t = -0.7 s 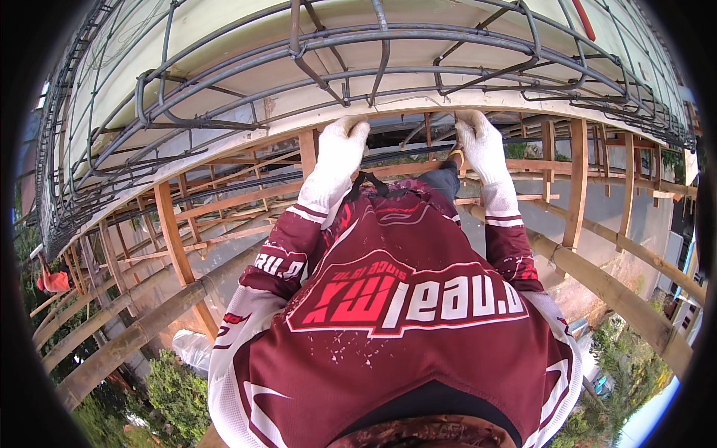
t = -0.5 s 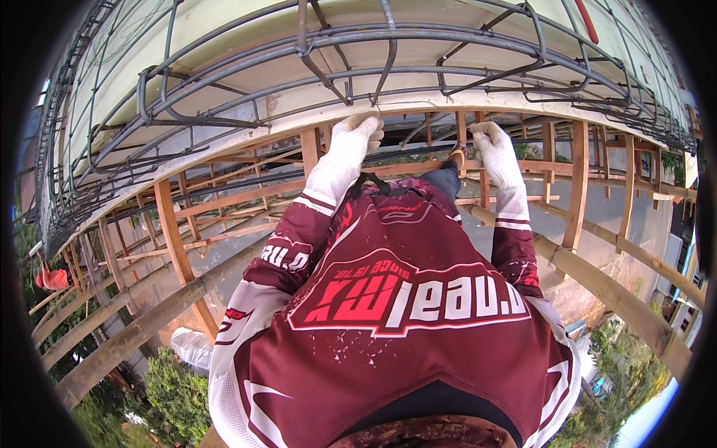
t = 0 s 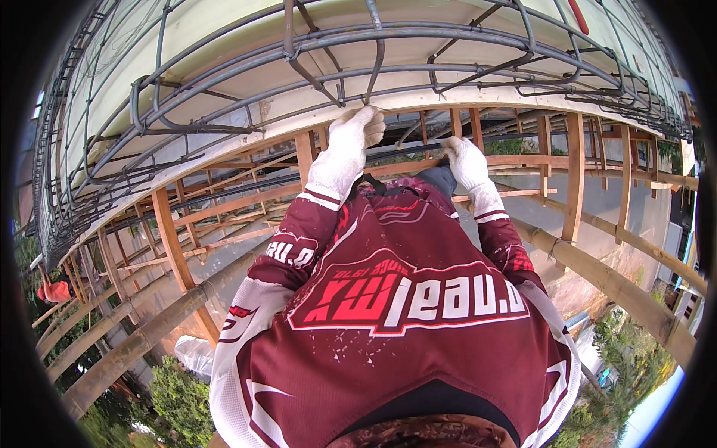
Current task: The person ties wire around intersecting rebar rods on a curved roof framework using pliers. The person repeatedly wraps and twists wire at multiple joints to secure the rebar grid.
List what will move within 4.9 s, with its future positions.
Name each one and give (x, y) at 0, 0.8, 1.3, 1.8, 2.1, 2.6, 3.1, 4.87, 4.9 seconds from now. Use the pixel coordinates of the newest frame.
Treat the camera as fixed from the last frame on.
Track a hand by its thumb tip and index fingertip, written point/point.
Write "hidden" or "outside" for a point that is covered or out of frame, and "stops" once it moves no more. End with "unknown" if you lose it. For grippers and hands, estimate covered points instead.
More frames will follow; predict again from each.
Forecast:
red-handled pliers: (578, 16) (578, 16) outside (690, 151) (597, 156) (430, 155) (408, 144) (416, 153) (416, 153)
thin tie wire piece: (365, 105) (371, 114) (368, 117) (363, 123) (376, 121) (375, 110) (370, 108) stops
left hand: (367, 109)/(372, 110) (395, 129)/(399, 126) (391, 137)/(394, 137) (386, 145)/(389, 146) (385, 147)/(389, 146) (373, 126)/(375, 121) (371, 128)/(372, 120) (394, 107)/(407, 120) (395, 106)/(407, 120)
right hand: (449, 149)/(447, 145) (602, 28)/(597, 14) outside unknown

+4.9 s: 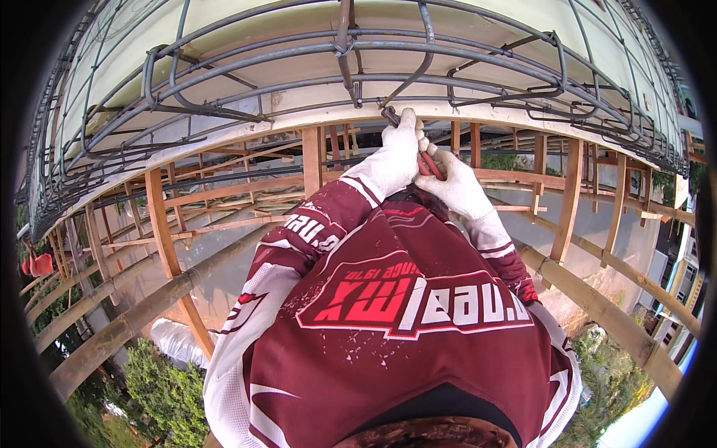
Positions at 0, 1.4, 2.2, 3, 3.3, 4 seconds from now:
red-handled pliers: (422, 158) (431, 138) (432, 133) (429, 138) (427, 147) (434, 140)
right hand: (417, 180)/(432, 147) (432, 171)/(449, 134) (437, 157)/(453, 135) (431, 162)/(451, 140) (434, 171)/(432, 164) (431, 167)/(438, 168)

